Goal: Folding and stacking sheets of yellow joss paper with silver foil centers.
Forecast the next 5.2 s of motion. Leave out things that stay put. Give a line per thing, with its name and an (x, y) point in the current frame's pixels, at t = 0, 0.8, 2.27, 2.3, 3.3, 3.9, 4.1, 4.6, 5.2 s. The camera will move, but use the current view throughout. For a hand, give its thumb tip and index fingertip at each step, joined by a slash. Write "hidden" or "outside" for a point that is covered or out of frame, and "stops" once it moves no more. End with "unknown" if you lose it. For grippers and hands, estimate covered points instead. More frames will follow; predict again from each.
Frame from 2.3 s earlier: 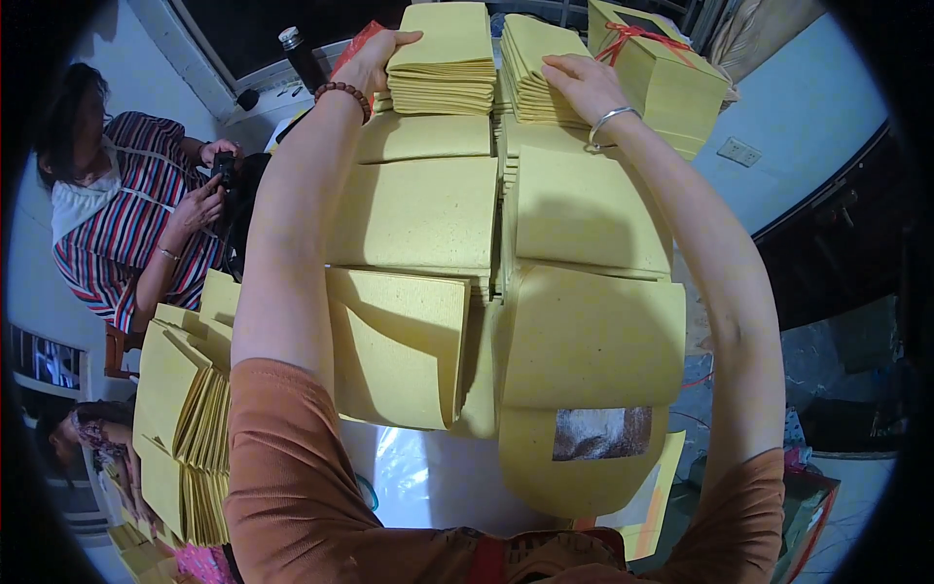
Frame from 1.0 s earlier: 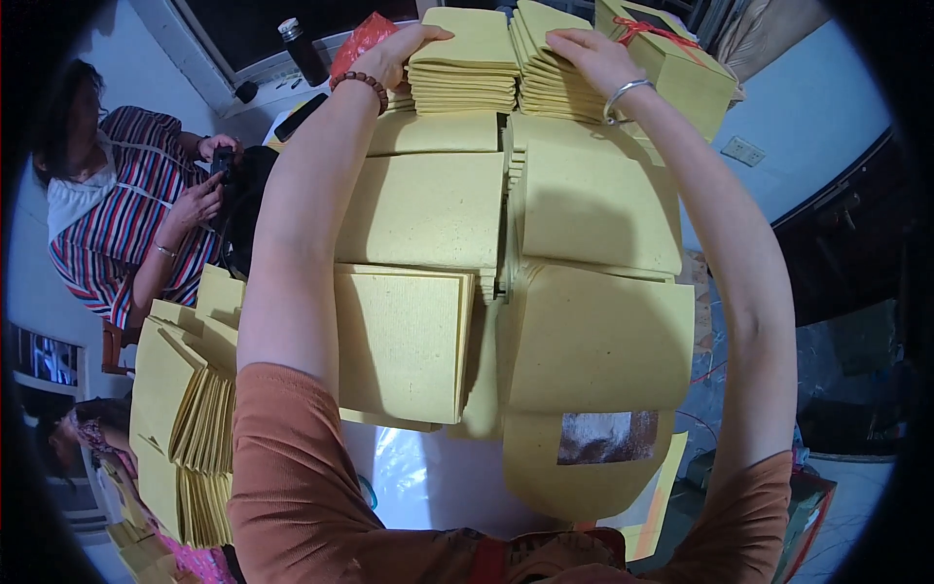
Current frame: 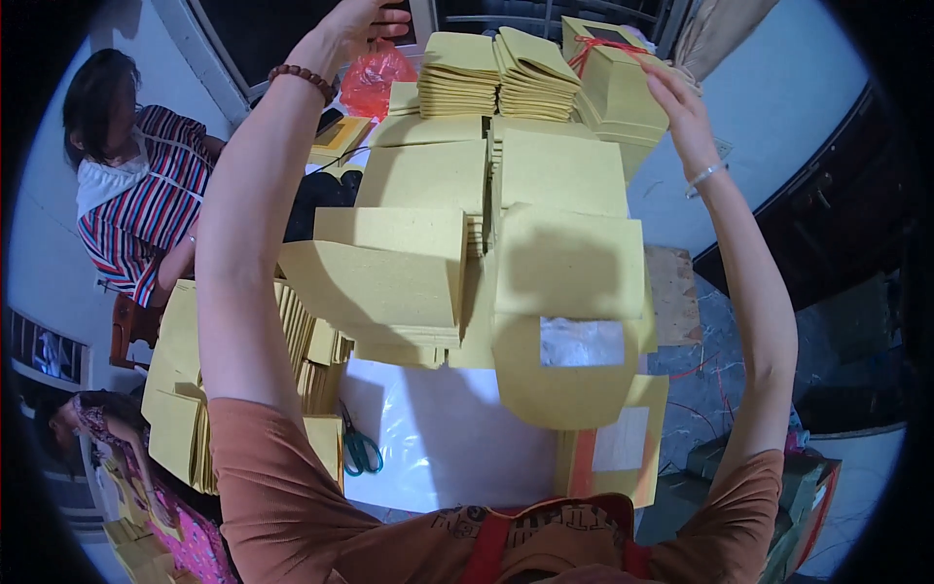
left hand: outside (568, 499)/(570, 475) (596, 507)/(605, 464) (599, 509)/(607, 465) (594, 500)/(605, 488) (597, 505)/(606, 495) (596, 505)/(605, 494) (603, 494)/(602, 488) (602, 486)/(598, 482)
right hand: (653, 77)/(640, 67) (671, 410)/(669, 387) (665, 454)/(663, 431) (662, 458)/(659, 434) (668, 462)/(648, 447) (666, 462)/(646, 450) (664, 464)/(639, 459) (661, 459)/(636, 458) (657, 457)/(634, 458)

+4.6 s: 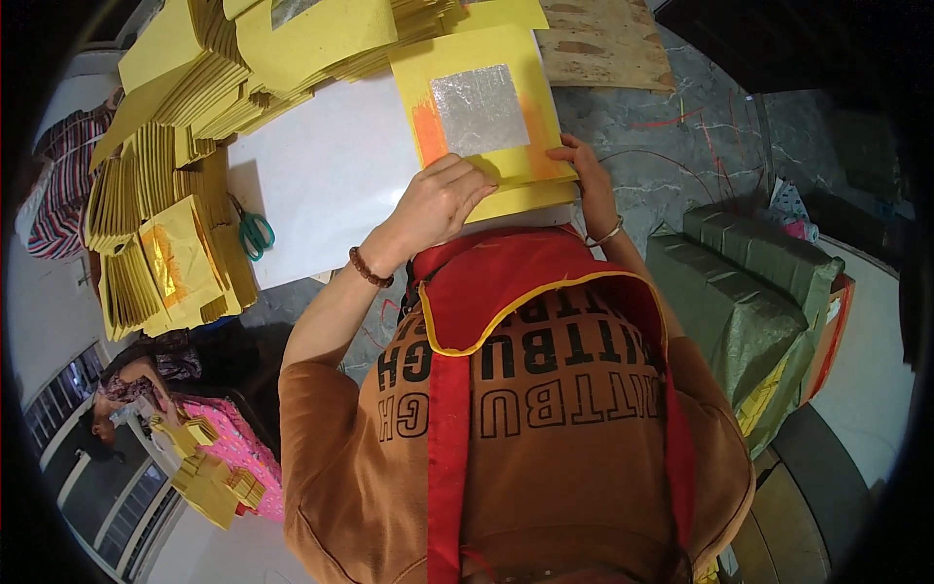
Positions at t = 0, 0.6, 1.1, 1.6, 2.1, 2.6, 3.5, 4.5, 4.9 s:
yellow joss paper with silver foil: (480, 112) (477, 112) (477, 113) (480, 116) (487, 142) (486, 128) (486, 132) (384, 167) (362, 173)
left hand: (488, 192)/(486, 186) (483, 182)/(481, 178) (480, 175)/(478, 176) (440, 190)/(461, 156) (443, 194)/(444, 180) (435, 130)/(433, 143) (504, 205)/(496, 144) (398, 183)/(392, 139) (386, 198)/(375, 166)
right hand: (581, 150)/(547, 154) (576, 148)/(548, 155) (572, 154)/(552, 144) (548, 174)/(553, 151) (545, 187)/(538, 176) (537, 139)/(544, 108) (526, 157)/(555, 113) (580, 127)/(574, 116) (560, 140)/(559, 122)

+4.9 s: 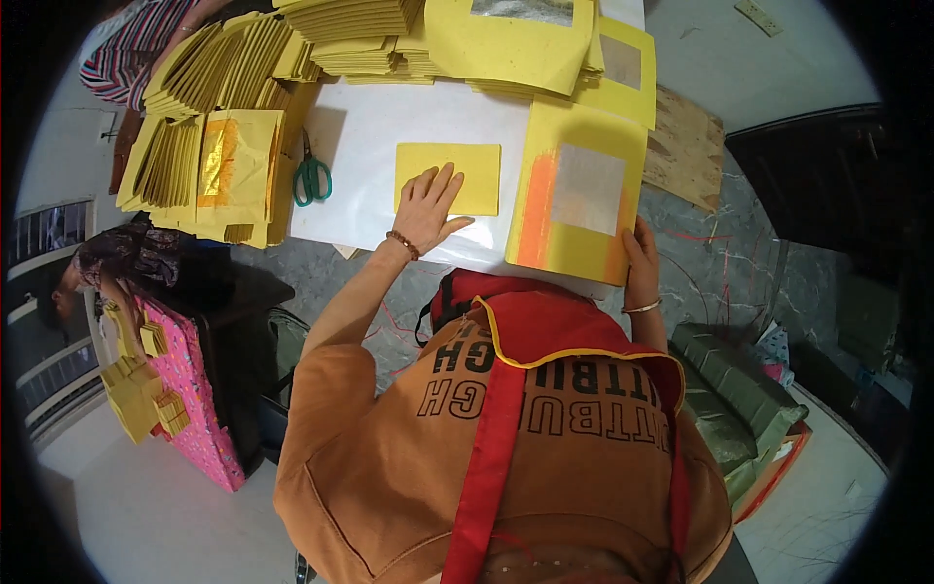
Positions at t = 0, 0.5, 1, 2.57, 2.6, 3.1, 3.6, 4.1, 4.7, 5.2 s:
yellow joss paper with silver foil: (581, 193) (581, 193) (594, 196) (595, 198) (595, 201) (587, 202) (579, 191) (580, 190) (581, 191) (487, 163)
left hand: (454, 210)/(459, 177) (473, 204)/(475, 176) (544, 269)/(561, 252) (510, 213)/(549, 203) (509, 218)/(549, 210) (531, 201)/(517, 205) (526, 182)/(516, 175) (555, 268)/(575, 210) (551, 231)/(579, 200) (462, 192)/(482, 156)
right hand: (626, 231)/(629, 214) (616, 242)/(617, 229) (641, 234)/(626, 223) (618, 245)/(628, 228) (616, 249)/(626, 232) (609, 236)/(619, 215) (609, 212)/(620, 194) (603, 215)/(620, 196) (616, 228)/(629, 208) (630, 229)/(633, 209)

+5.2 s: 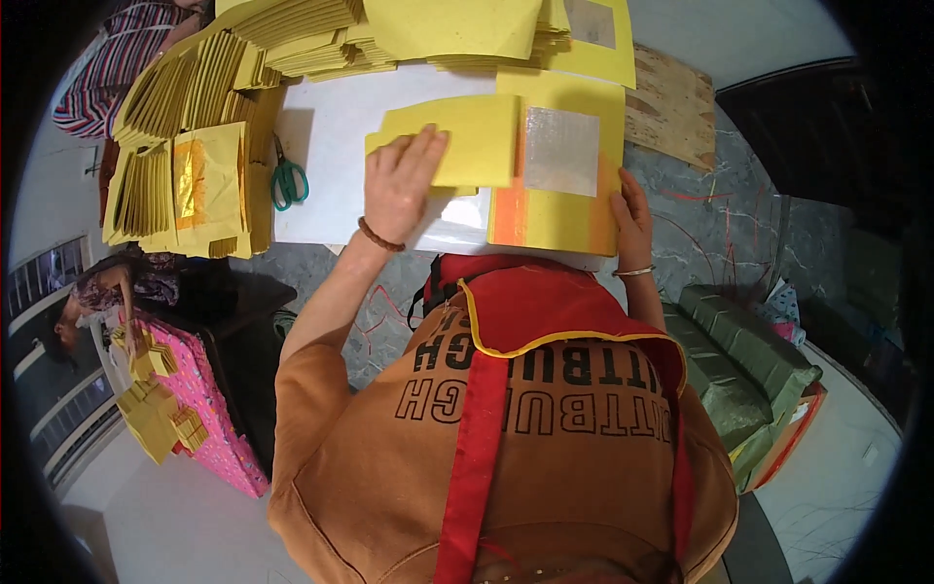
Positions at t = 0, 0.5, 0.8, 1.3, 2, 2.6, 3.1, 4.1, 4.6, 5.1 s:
yellow joss paper with silver foil: (450, 142) (423, 162) (423, 161) (413, 160) stops
left hand: (432, 174)/(446, 134) (432, 203)/(430, 163) (440, 204)/(428, 162) (534, 248)/(556, 217) (538, 217)/(535, 213) (534, 205)/(531, 205) (523, 224)/(536, 198) (503, 152)/(497, 147) (502, 153)/(524, 129) (516, 177)/(550, 170)
right hand: (617, 192)/(619, 171) (611, 197)/(620, 171) (615, 203)/(618, 184) (610, 201)/(599, 194) (624, 209)/(599, 198) (628, 205)/(603, 190) (595, 215)/(600, 200) (595, 188)/(604, 159) (595, 188)/(604, 162) (561, 194)/(604, 155)

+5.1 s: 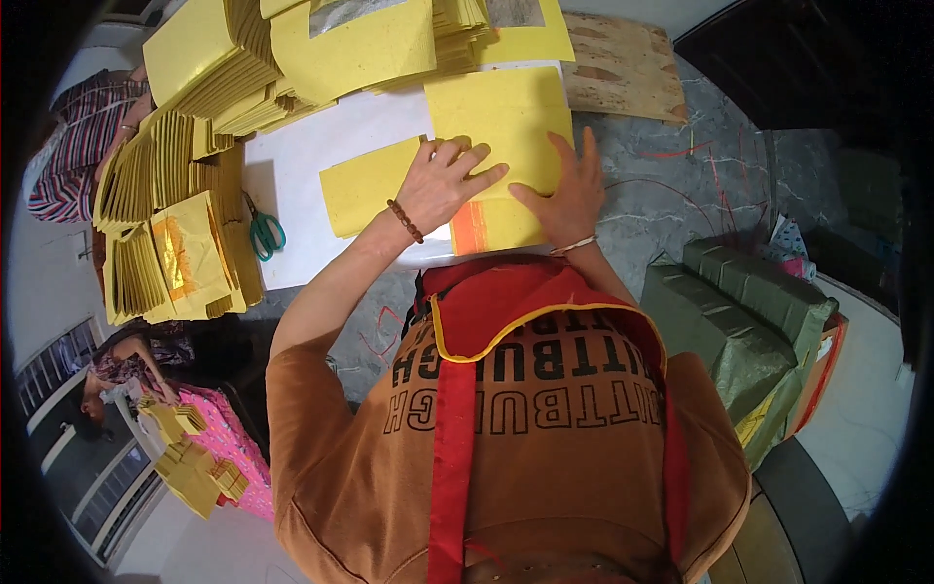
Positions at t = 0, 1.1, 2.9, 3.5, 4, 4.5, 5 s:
yellow joss paper with silver foil: (505, 158) (436, 154) (373, 183) stops
yellow joss paper with silver foil: (504, 225) (504, 225) (506, 155) stops
left hand: (470, 181)/(501, 166) (414, 186)/(423, 146) (492, 217)/(489, 211) (501, 241)/(521, 217) (499, 256)/(518, 216) (496, 228)/(502, 209) (491, 216)/(490, 213)
right hand: (520, 186)/(553, 136) (576, 177)/(588, 151) (579, 174)/(561, 163) (572, 202)/(568, 174) (579, 192)/(569, 173) (585, 193)/(568, 171) (579, 206)/(568, 170)

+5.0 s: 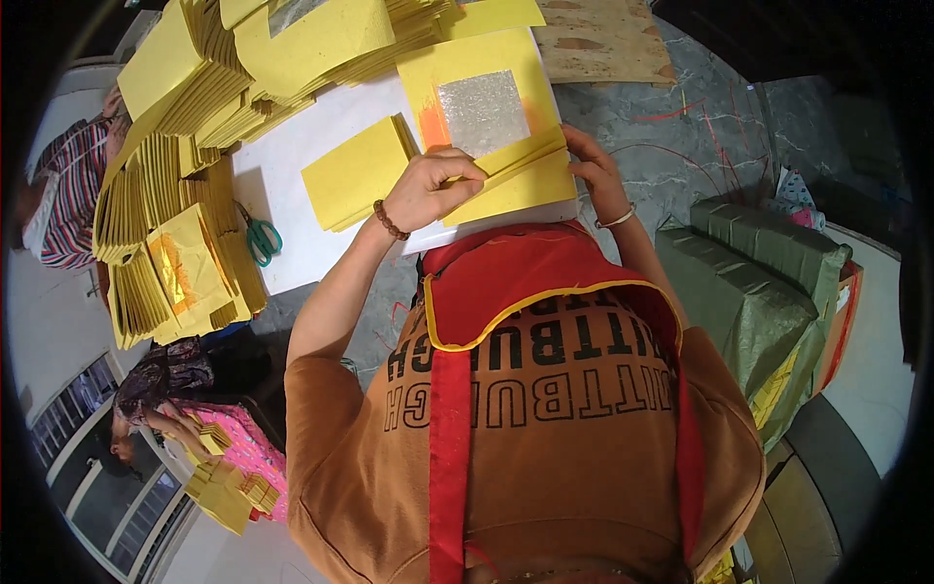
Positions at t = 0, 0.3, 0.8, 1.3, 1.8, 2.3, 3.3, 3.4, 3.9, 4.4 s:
yellow joss paper with silver foil: (482, 117) (482, 116) (483, 118) (483, 118) (483, 117) (484, 118) (484, 113) (488, 113) (495, 153) (491, 145)
left hand: (478, 186)/(478, 183) (476, 191)/(478, 187) (477, 194)/(479, 190) (477, 193)/(488, 181) (472, 198)/(510, 178) (486, 212)/(500, 175) (453, 173)/(449, 130) (433, 163)/(463, 139) (446, 202)/(448, 189) (442, 171)/(435, 159)
right hand: (571, 168)/(555, 133) (569, 170)/(554, 132) (558, 171)/(555, 132) (550, 171)/(552, 132) (550, 150)/(550, 130) (557, 145)/(551, 129) (542, 154)/(534, 129) (541, 152)/(535, 128) (550, 193)/(546, 183) (536, 152)/(542, 118)

